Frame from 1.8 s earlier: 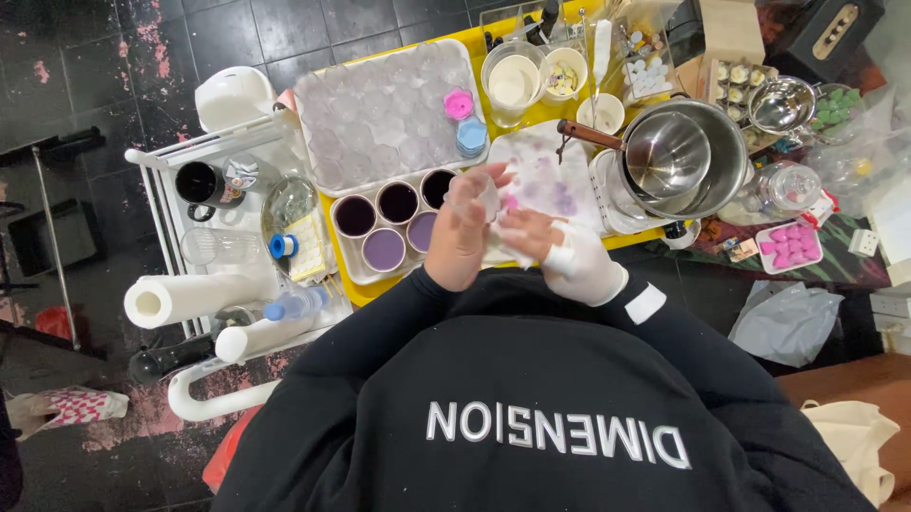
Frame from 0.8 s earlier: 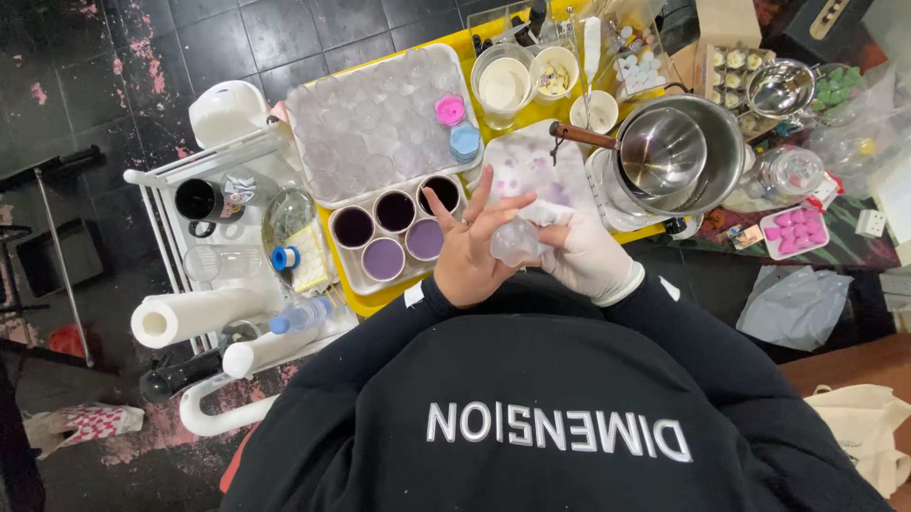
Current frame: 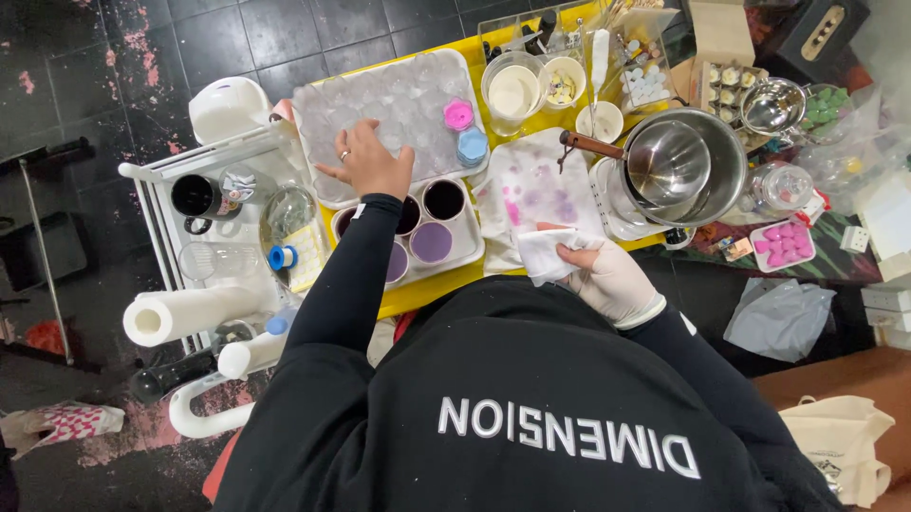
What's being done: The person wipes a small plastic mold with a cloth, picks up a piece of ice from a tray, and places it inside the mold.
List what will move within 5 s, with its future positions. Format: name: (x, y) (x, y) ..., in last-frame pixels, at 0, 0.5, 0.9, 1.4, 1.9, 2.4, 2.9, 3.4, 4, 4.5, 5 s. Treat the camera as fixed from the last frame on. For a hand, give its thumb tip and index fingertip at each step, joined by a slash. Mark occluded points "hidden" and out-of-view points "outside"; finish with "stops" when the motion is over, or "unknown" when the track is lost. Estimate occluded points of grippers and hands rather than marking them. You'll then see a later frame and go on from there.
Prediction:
white wiping cloth: (545, 253) (548, 253) (552, 257) (556, 258) (556, 256) (558, 207) (510, 212) (508, 232) (508, 257) (549, 194) (529, 224)
small clear plastic mold: hidden hidden hidden hidden hidden (474, 192) (490, 200) (507, 209) (499, 208) (517, 210) (508, 211)
left hand: (406, 152)/(378, 125) (431, 143)/(397, 130) (438, 140)/(395, 117) (438, 142)/(398, 133) (433, 134)/(388, 130) (447, 170)/(494, 161) (478, 165)/(533, 164) (477, 175)/(530, 170) (464, 174)/(521, 166) (493, 176)/(535, 169) (492, 179)/(534, 188)
right hand: (561, 248)/(539, 228) (563, 245)/(543, 226) (567, 250)/(545, 230) (570, 250)/(548, 232) (569, 248)/(547, 230) (572, 215)/(561, 185) (524, 244)/(494, 237) (518, 264)/(488, 261) (512, 285)/(495, 273) (564, 229)/(542, 202) (556, 254)/(524, 234)

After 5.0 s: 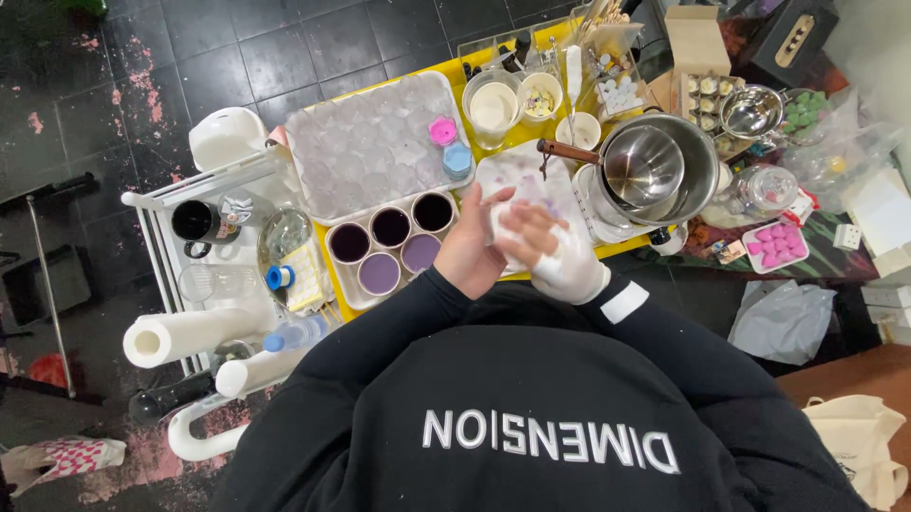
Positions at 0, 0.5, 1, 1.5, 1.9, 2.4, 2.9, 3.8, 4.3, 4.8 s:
white wiping cloth: (507, 228) (497, 260) (490, 214) (537, 218) (496, 199) (540, 201) (495, 228) (548, 224) (555, 244) (547, 254)
small clear plastic mold: (486, 216) (477, 217) (470, 211) (463, 204) (472, 211) (485, 220) (496, 228) (516, 242) (402, 169) (405, 149)
left hand: (469, 186)/(511, 193) (434, 183)/(493, 186) (453, 182)/(496, 161) (433, 180)/(467, 168) (457, 171)/(506, 176) (447, 185)/(506, 178) (435, 183)/(511, 169) (532, 263)/(526, 215) (419, 180)/(399, 142) (418, 164)/(406, 130)
right hand: (535, 255)/(502, 236) (516, 285)/(488, 276) (509, 252)/(472, 240) (563, 246)/(537, 231) (508, 244)/(470, 219) (556, 225)/(534, 207) (495, 263)/(468, 261) (541, 241)/(512, 210) (573, 240)/(556, 206) (565, 253)/(548, 221)

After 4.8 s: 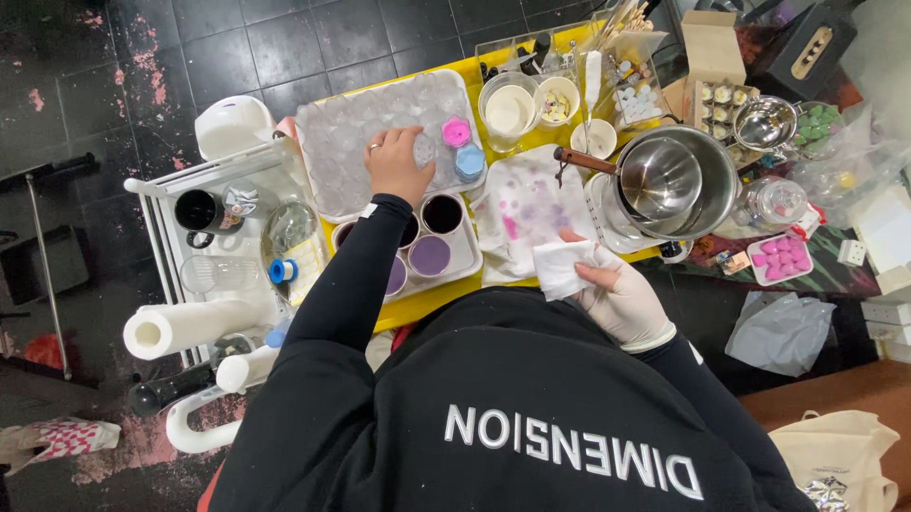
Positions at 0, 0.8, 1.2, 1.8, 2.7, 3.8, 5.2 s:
white wiping cloth: (561, 266) (559, 268) (562, 269) (520, 219) (503, 249) (514, 219) (537, 224)
small clear plastic mold: hidden hidden hidden (502, 219) (500, 227) hidden (515, 256)
left hand: (432, 165)/(422, 131) (448, 192)/(444, 162) (440, 191)/(434, 161) (494, 205)/(516, 181) (479, 194)/(521, 186) (499, 205)/(509, 181) (545, 278)/(526, 223)
right hand: (579, 267)/(563, 233) (578, 268)/(559, 237) (579, 267)/(562, 238) (533, 238)/(514, 212) (527, 294)/(491, 287) (524, 256)/(506, 222) (536, 233)/(509, 210)

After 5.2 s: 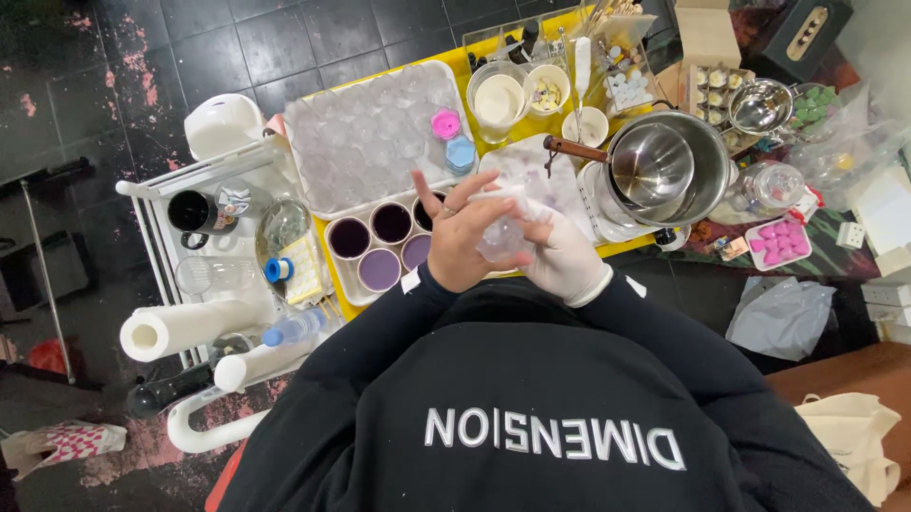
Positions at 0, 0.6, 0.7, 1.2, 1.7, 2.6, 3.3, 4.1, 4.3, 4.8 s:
white wiping cloth: (524, 208) (510, 215) (519, 218) (554, 244) (557, 250) (549, 251) (552, 253) (497, 194) (484, 225) (486, 242)
small clear plastic mold: (501, 239) (505, 256) (498, 250) (432, 155) (436, 155) hidden hidden hidden hidden hidden
left hand: (532, 261)/(511, 206) (528, 277)/(493, 218) (526, 273)/(492, 215) (445, 176)/(423, 129) (441, 179)/(431, 124) (413, 187)/(397, 152) (409, 187)/(400, 166) (447, 181)/(487, 157) (434, 171)/(479, 156) (457, 179)/(497, 164)
right hand: (523, 216)/(496, 195) (518, 227)/(490, 215) (523, 235)/(496, 221) (571, 245)/(552, 212) (572, 249)/(556, 224) (566, 248)/(548, 233) (567, 252)/(549, 237) (516, 221)/(490, 188) (499, 246)/(469, 236) (495, 268)/(466, 265)

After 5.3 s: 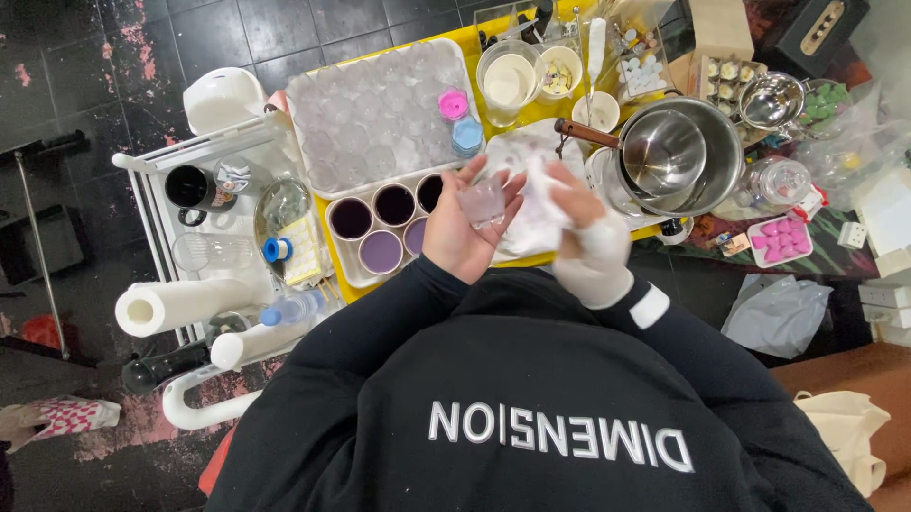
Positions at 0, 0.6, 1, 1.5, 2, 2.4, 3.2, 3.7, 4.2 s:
white wiping cloth: (544, 192) (509, 205) (518, 223) (504, 243) (497, 235) (485, 252) (495, 219) (555, 210) (572, 219)
small clear plastic mold: (481, 202) (487, 208) (491, 213) (495, 203) (485, 204) (472, 187) (456, 190) (408, 160) (418, 157)
left hand: (453, 170)/(486, 161) (489, 174)/(526, 167) (494, 171)/(530, 154) (482, 179)/(513, 152) (468, 192)/(503, 140) (471, 181)/(474, 159) (448, 197)/(423, 133) (432, 175)/(393, 117) (436, 178)/(405, 121)
right hand: (569, 223)/(551, 191) (526, 226)/(498, 209) (541, 238)/(509, 224) (517, 261)/(493, 257) (524, 257)/(488, 248) (517, 268)/(482, 263) (501, 243)/(487, 211) (570, 218)/(561, 188) (585, 229)/(580, 199)

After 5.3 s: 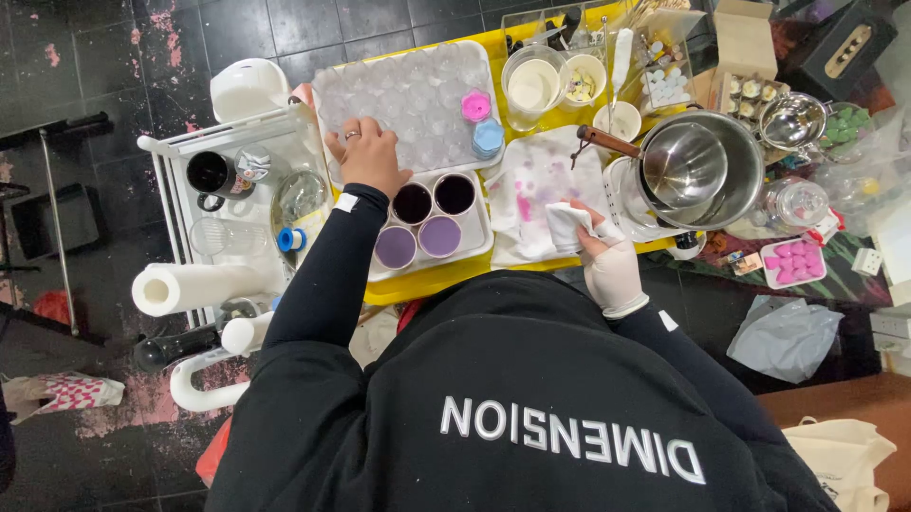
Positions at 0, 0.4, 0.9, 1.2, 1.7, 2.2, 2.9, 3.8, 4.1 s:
white wiping cloth: (567, 223) (570, 222) (537, 197) (527, 213) (531, 222) (565, 225) (527, 217) (587, 171) (515, 202)
small clear plastic mold: hidden (402, 145) (511, 182) (519, 183) (515, 198) (512, 212) hidden (496, 181) hidden
left hand: (407, 175)/(390, 144) (415, 161)/(395, 123) (489, 153)/(525, 140) (484, 159)/(532, 159) (507, 177)/(562, 179) (505, 189)/(527, 172) (512, 183)/(547, 170) (480, 156)/(502, 147) (491, 158)/(535, 159)
right hand: (582, 229)/(573, 202) (585, 227)/(578, 200) (544, 211)/(528, 183) (542, 244)/(505, 241) (535, 257)/(505, 256) (590, 251)/(574, 231) (548, 223)/(524, 200) (580, 209)/(608, 157) (521, 239)/(490, 219)

